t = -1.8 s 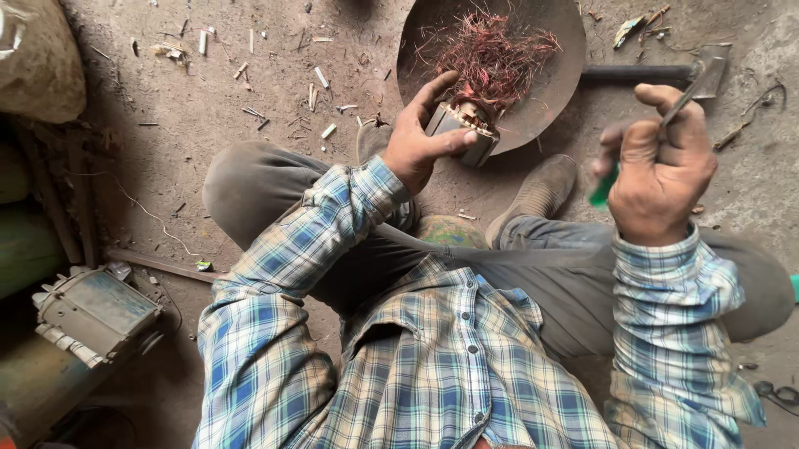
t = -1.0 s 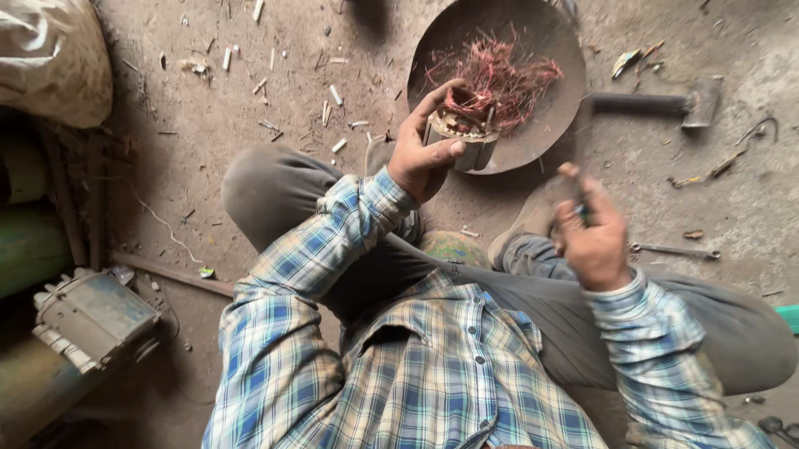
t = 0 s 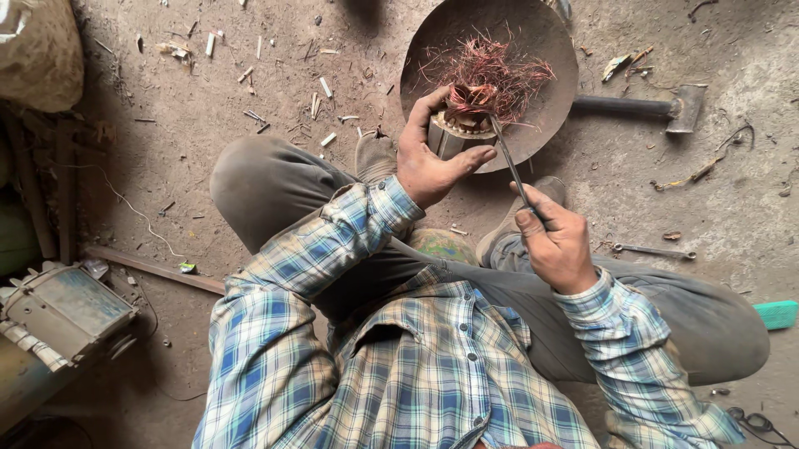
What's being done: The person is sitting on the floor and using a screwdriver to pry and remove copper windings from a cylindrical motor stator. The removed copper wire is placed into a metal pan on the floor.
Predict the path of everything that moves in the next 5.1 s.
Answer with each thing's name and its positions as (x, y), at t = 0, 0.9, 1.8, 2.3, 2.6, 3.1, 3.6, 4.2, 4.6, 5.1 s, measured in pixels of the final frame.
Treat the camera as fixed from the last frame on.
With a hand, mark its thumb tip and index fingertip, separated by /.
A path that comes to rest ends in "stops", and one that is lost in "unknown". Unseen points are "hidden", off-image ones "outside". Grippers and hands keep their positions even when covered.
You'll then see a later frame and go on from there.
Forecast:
motor stator with copper windings: (463, 127) (464, 111) (479, 81) (489, 118) (504, 143) (517, 158) (471, 97) (478, 107) stops
green-handled screwdriver: (522, 192) (520, 185) (512, 148) (528, 136) (540, 148) (563, 167) (575, 163) (546, 164) (531, 171) (528, 167)
left hand: (490, 155)/(454, 87) (496, 135)/(450, 65) (512, 95)/(467, 33) (505, 151)/(488, 77) (508, 171)/(499, 82) (510, 191)/(522, 118) (495, 128)/(443, 36) (498, 139)/(462, 57) (490, 125)/(473, 59) (502, 139)/(466, 43)
right hand: (511, 210)/(509, 185) (509, 205)/(508, 178) (489, 155)/(493, 130) (524, 165)/(529, 147) (547, 183)/(566, 168) (544, 201)/(555, 190) (566, 187)/(571, 169) (536, 187)/(538, 169) (532, 185)/(532, 173) (515, 185)/(514, 177)

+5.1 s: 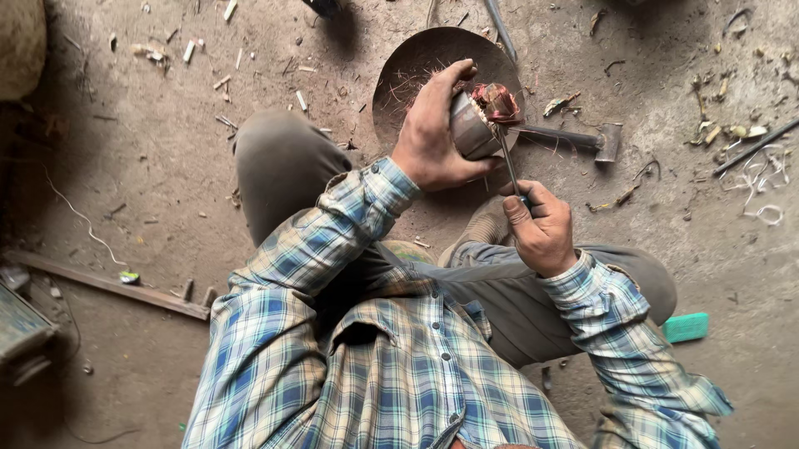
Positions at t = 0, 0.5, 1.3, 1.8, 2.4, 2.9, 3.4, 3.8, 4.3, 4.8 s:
motor stator with copper windings: (478, 123) (476, 143) (500, 132) (499, 130) (487, 125) (492, 137) (526, 180) (544, 182) (535, 185) (506, 158)
green-handled screwdriver: (514, 185) (513, 182) (519, 191) (519, 196) (535, 241) (577, 207) (557, 187) (585, 155) (578, 145) (613, 185)
left hand: (494, 156)/(470, 64) (485, 176)/(499, 111) (522, 166)/(483, 99) (520, 169)/(477, 94) (501, 153)/(459, 95) (506, 168)/(467, 110) (535, 228)/(524, 151) (511, 233)/(522, 131) (532, 221)/(512, 130) (515, 187)/(494, 119)
right hand: (503, 200)/(500, 193) (504, 191)/(507, 186) (515, 186)/(504, 191) (517, 187)/(502, 187) (531, 252)/(521, 232) (577, 206)/(572, 193) (563, 194)/(531, 167) (611, 173)/(568, 158) (576, 179)/(556, 163) (630, 212)/(630, 172)

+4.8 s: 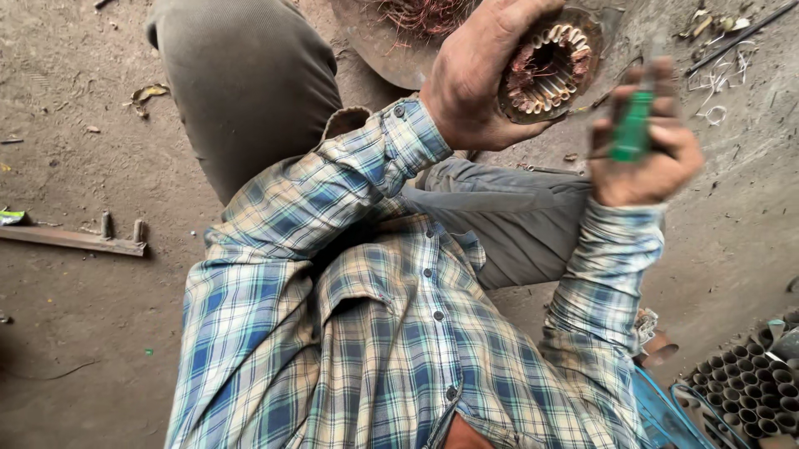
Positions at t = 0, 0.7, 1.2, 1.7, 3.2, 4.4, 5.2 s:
motor stator with copper windings: (549, 66) (557, 120) (550, 117) (548, 112) (541, 113) (552, 105) (556, 120)
green-handled screwdriver: (644, 90) (716, 252) (666, 250) (666, 280) (647, 222) (655, 239) (668, 260)
left hand: (546, 105)/(553, 1) (543, 131)/(588, 69) (527, 131)/(577, 68) (528, 127)/(569, 62) (533, 132)/(570, 62) (544, 130)/(576, 54) (553, 135)/(589, 58)
right hand: (659, 128)/(669, 72) (767, 298)/(739, 267) (713, 360)/(708, 286) (662, 320)/(684, 310) (708, 258)/(704, 250) (678, 203)/(680, 204) (698, 246)/(662, 226)

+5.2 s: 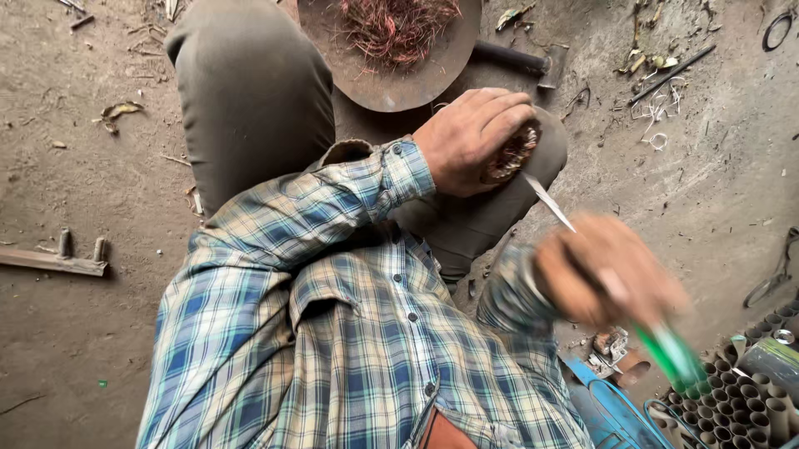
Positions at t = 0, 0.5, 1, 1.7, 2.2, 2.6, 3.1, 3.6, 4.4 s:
motor stator with copper windings: (511, 150) (520, 138) (508, 140) (517, 128) (507, 34) (515, 69) (511, 128) (508, 156) (501, 175)
green-handled screwdriver: (605, 268) (635, 291) (601, 231) (615, 223) (693, 195) (654, 207) (603, 216) (588, 224) (565, 218)
left hand: (509, 163)/(533, 99) (518, 158)/(537, 87) (506, 159)/(532, 93) (514, 158)/(531, 81) (491, 11)/(511, 19) (513, 47)/(534, 56) (525, 116)/(515, 99) (529, 140)/(511, 146) (526, 160)/(514, 169)
right hand: (627, 255)/(600, 240) (672, 308)/(640, 289) (621, 217)/(620, 230) (684, 249)/(638, 228) (731, 212)/(705, 166) (717, 332)/(679, 218) (591, 242)/(601, 217) (593, 241)/(597, 215) (558, 221)/(565, 216)

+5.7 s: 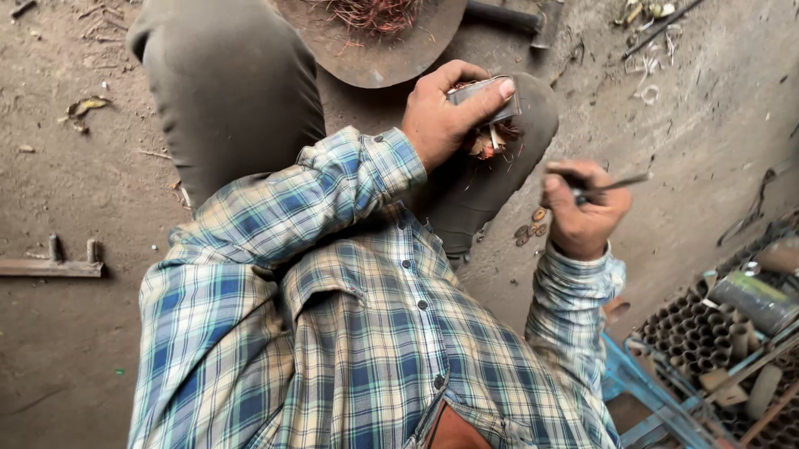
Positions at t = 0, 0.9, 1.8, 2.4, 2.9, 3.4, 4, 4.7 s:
motor stator with copper windings: (487, 107) (491, 96) (497, 94) (494, 93) (491, 93) (498, 93) (495, 100) (498, 102)
green-handled screwdriver: (597, 190) (508, 149) (509, 145) (522, 133) (528, 122) (538, 130) (495, 158) (495, 167)
left hand: (503, 92)/(489, 85) (518, 87)/(490, 63) (515, 85)/(493, 77) (514, 85)/(493, 77) (514, 79)/(491, 73) (518, 84)/(492, 71) (514, 81)/(484, 85) (516, 84)/(488, 97)
right hand: (559, 159)/(564, 151) (513, 132)/(519, 130) (509, 117)/(526, 127) (517, 119)/(529, 123) (526, 116)/(532, 106) (530, 112)/(536, 117) (526, 123)/(533, 124) (527, 123)/(538, 128)

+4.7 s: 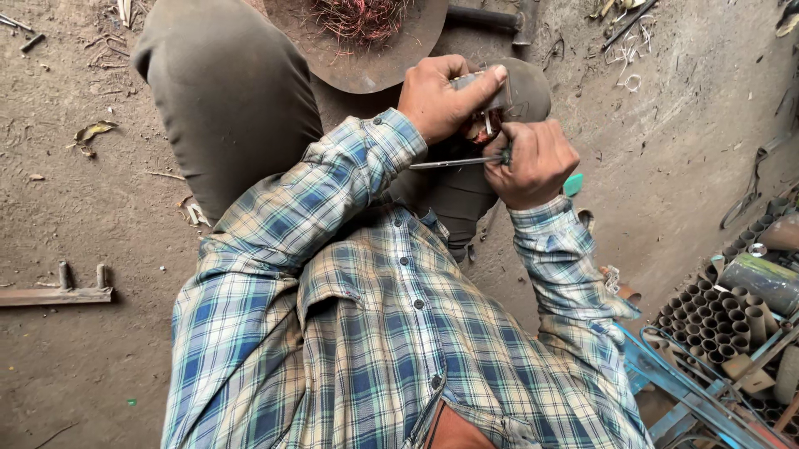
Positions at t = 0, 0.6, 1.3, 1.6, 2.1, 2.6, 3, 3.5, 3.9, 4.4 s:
motor stator with copper windings: (483, 97) (479, 93) (465, 98) (471, 100) (464, 101) (465, 86) (471, 94) (465, 98) (474, 102) (474, 100)
green-handled screwdriver: (487, 160) (511, 137) (542, 124) (536, 129) (514, 129) (471, 117) (485, 131) (484, 130) (495, 139) (508, 136)
left hand: (498, 78)/(473, 94) (491, 75)/(470, 90) (484, 74)/(457, 88) (490, 78)/(456, 94) (484, 72)/(459, 93) (488, 63)/(455, 79) (498, 77)/(459, 66) (487, 72)/(451, 78) (503, 83)/(461, 97) (506, 102)/(459, 97)
right hand: (513, 114)/(523, 118) (519, 117)/(524, 118) (543, 127)/(548, 122) (528, 127)/(536, 124) (499, 126)/(514, 124) (472, 143)/(478, 108) (465, 152)/(469, 127) (475, 163)/(459, 138) (471, 146)/(490, 132) (439, 169)/(442, 158)

